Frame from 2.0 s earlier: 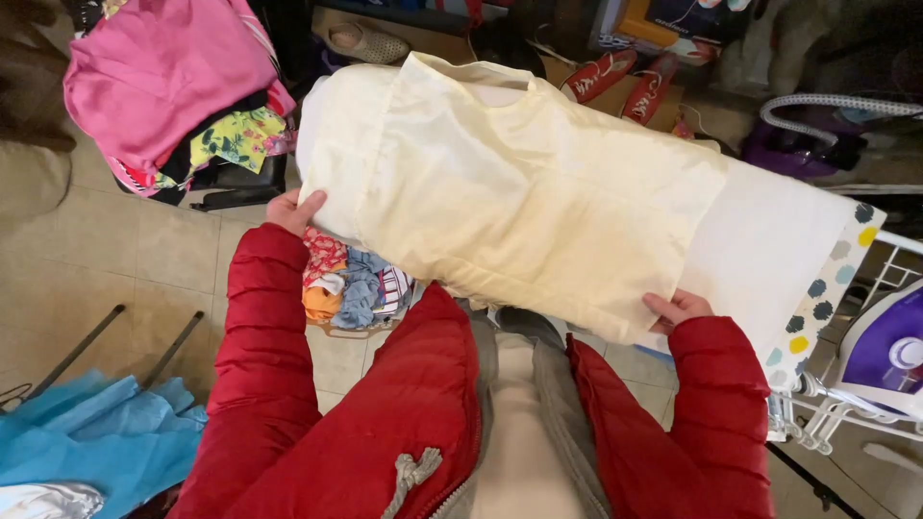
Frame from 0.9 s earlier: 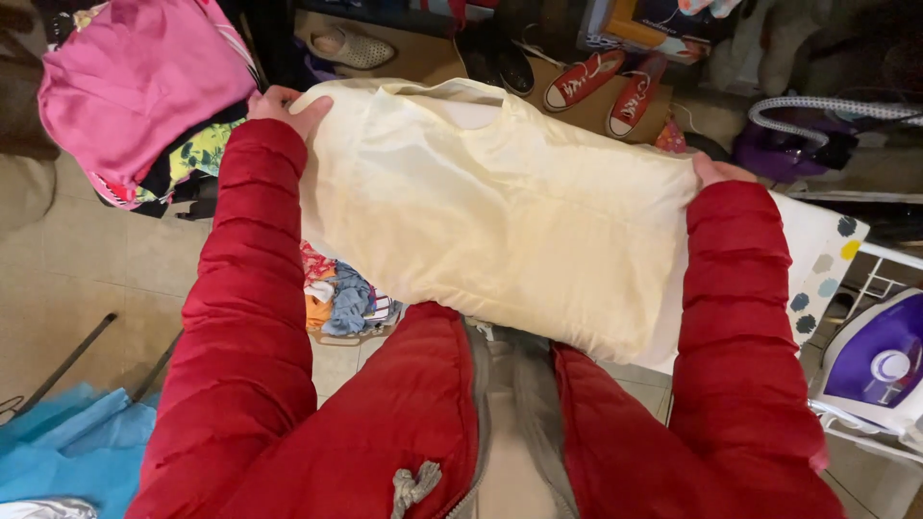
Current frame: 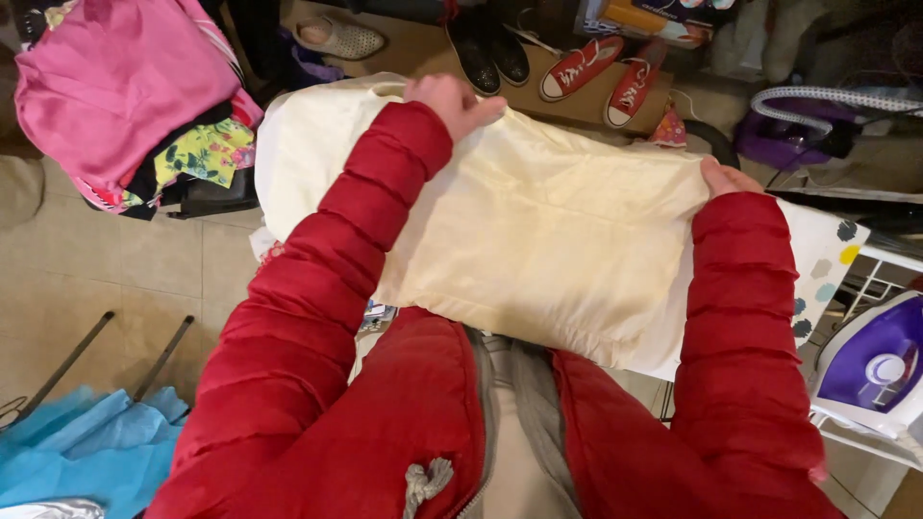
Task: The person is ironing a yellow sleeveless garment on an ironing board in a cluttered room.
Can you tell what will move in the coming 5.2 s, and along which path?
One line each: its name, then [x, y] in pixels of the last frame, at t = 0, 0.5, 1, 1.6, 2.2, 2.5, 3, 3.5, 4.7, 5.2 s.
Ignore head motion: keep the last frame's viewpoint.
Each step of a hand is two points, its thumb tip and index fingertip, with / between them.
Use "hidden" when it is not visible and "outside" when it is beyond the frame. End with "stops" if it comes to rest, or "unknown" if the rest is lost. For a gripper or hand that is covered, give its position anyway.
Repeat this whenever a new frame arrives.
pale yellow sleeveless top: [490, 223] [497, 221] [497, 223] [487, 214] [486, 213] [486, 212] [486, 202] [493, 202] [485, 222] [480, 225]
left hand: [509, 99]/[468, 129] [497, 78]/[497, 88] [510, 61]/[489, 57] [275, 201]/[278, 212] [298, 224]/[293, 223] [297, 228]/[292, 222] [333, 237]/[324, 234] [431, 315]/[419, 287] [381, 278]/[376, 272] [383, 271]/[387, 277]
right hand: [706, 158]/[719, 172] [701, 173]/[702, 176] [713, 191]/[697, 202] [627, 332]/[639, 329] [613, 355]/[620, 355] [620, 356]/[621, 365] [598, 353]/[606, 347] [597, 359]/[609, 347] [693, 223]/[697, 225] [688, 246]/[689, 242]

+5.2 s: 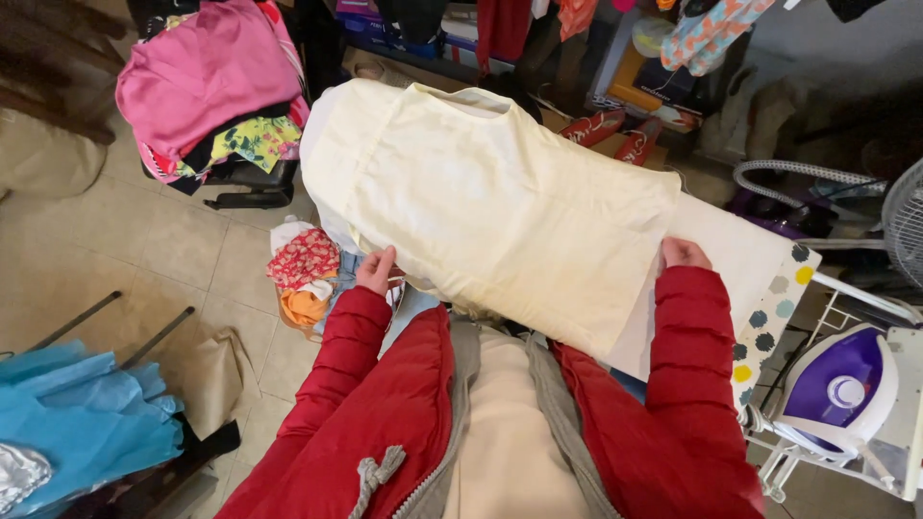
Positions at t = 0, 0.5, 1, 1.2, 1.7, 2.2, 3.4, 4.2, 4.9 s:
purple and white iron: [838, 392] [838, 392] [838, 392] [840, 390] [845, 400] [715, 425] [594, 276] [580, 241] [609, 233]
left hand: [391, 249]/[394, 257] [421, 271]/[419, 270] [430, 280]/[422, 280] [428, 282]/[420, 271] [430, 290]/[422, 275] [430, 287]/[409, 292] [441, 291]/[436, 278] [431, 291]/[425, 280] [430, 290]/[423, 279]
right hand: [660, 245]/[663, 247] [642, 335]/[644, 335] outside [864, 390]/[908, 399] [866, 414]/[900, 420] [735, 462]/[745, 441] [596, 262]/[618, 234] [589, 229]/[611, 194] [618, 219]/[647, 189]

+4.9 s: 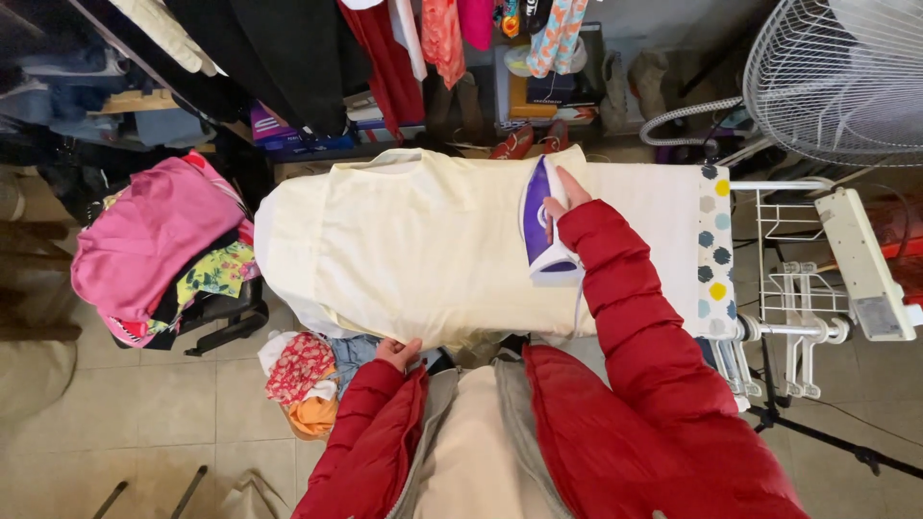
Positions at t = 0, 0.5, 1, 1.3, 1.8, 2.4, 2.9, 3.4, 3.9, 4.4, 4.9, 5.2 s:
purple and white iron: [549, 219] [551, 216] [538, 231] [538, 263] [567, 248] [541, 267] [563, 268] [541, 278] [522, 266] [499, 283] [512, 279] [501, 310]
left hand: [422, 339]/[413, 333] [421, 337]/[411, 330] [423, 337]/[411, 331] [415, 335]/[404, 333] [410, 333]/[398, 331] [399, 323]/[389, 320] [400, 326]/[392, 330] [388, 325]/[390, 321] [380, 325]/[382, 320] [377, 333]/[380, 342] [418, 332]/[414, 339] [415, 335]/[413, 344]
right hand: [547, 201]/[558, 169] [567, 188]/[594, 167] [536, 212]/[549, 181] [531, 247]/[544, 213] [560, 237]/[579, 211] [534, 257]/[545, 227] [564, 248]/[585, 226] [541, 266]/[554, 236] [525, 251]/[537, 221] [492, 275]/[485, 238] [510, 271]/[500, 236] [497, 305]/[471, 290]

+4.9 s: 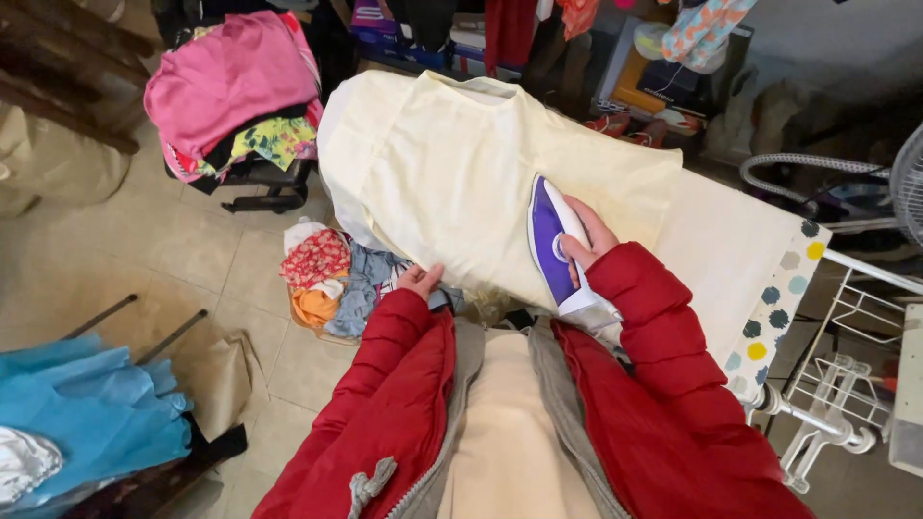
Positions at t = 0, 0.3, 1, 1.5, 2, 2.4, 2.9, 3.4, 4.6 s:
purple and white iron: [562, 245] [538, 271] [541, 242] [534, 230] [530, 233] [539, 238] [557, 232] [565, 216] [536, 230]
left hand: [442, 266]/[435, 271] [438, 267]/[433, 275] [414, 242]/[414, 248] [383, 227]/[382, 238] [381, 178]/[365, 177] [372, 163]/[364, 164] [384, 162]/[375, 170] [383, 164]/[374, 168] [386, 218]/[366, 217]
right hand: [564, 237]/[568, 198] [537, 264]/[517, 240] [540, 235]/[523, 211] [540, 228]/[527, 198] [536, 234]/[526, 204] [548, 240]/[537, 209] [565, 219]/[558, 189] [575, 210]/[565, 179] [538, 232]/[532, 207]

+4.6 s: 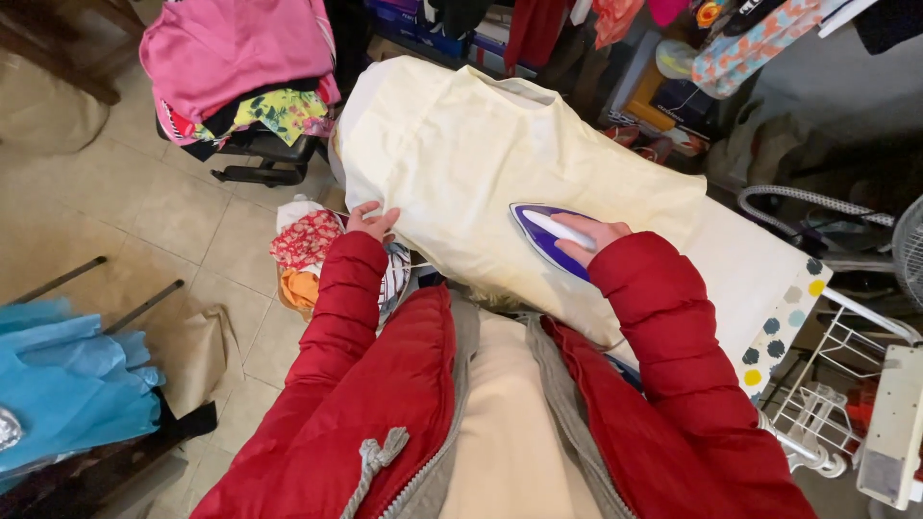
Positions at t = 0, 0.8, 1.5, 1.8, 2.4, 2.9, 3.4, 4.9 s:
purple and white iron: [562, 242] [528, 234] [517, 209] [520, 198] [507, 200] [499, 211] [498, 206] [523, 160]
left hand: [399, 209]/[376, 206] [400, 212]/[393, 209] [397, 215]/[382, 216] [398, 217]/[385, 217] [398, 222]/[386, 224] [395, 230]/[398, 243] [398, 122]/[397, 130] [493, 98]/[493, 96]
right hand: [565, 244]/[559, 218] [523, 242]/[518, 229] [513, 204]/[511, 192] [523, 188]/[523, 175] [509, 189]/[505, 176] [503, 202]/[503, 187] [509, 213]/[498, 188] [518, 161]/[509, 141]

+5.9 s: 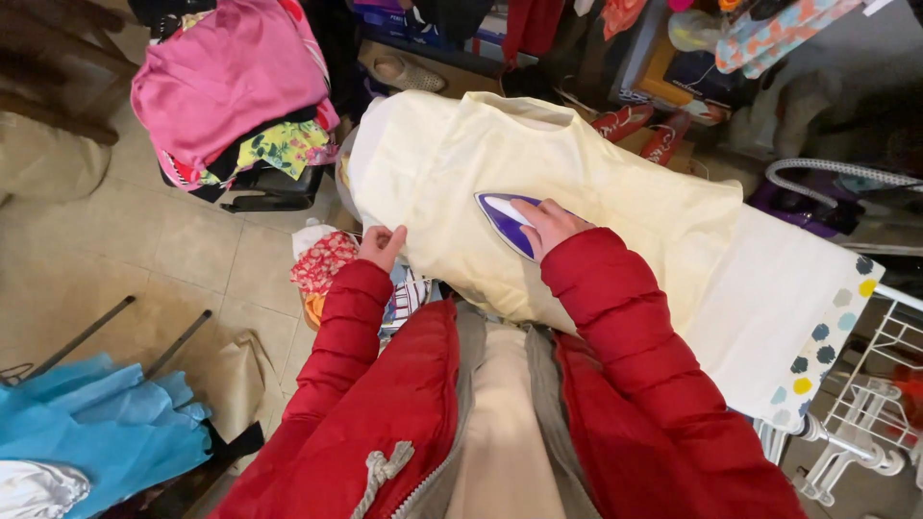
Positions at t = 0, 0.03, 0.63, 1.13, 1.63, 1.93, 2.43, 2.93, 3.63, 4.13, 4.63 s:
pale yellow sleeveless top: [526, 213] [525, 214] [531, 211] [533, 209] [532, 210] [532, 214] [514, 202] [506, 198] [503, 193] [510, 196] [513, 199]
purple and white iron: [519, 225] [517, 224] [517, 255] [517, 269] [537, 261] [556, 247] [581, 277] [605, 258] [600, 268] [593, 264] [580, 266]
right hand: [527, 226]/[515, 206] [527, 226]/[515, 205] [519, 257]/[502, 243] [518, 270]/[501, 256] [543, 261]/[529, 240] [566, 247]/[553, 223] [572, 280]/[559, 258] [585, 281]/[570, 238] [575, 283]/[554, 257] [570, 285]/[557, 247] [563, 270]/[543, 249]

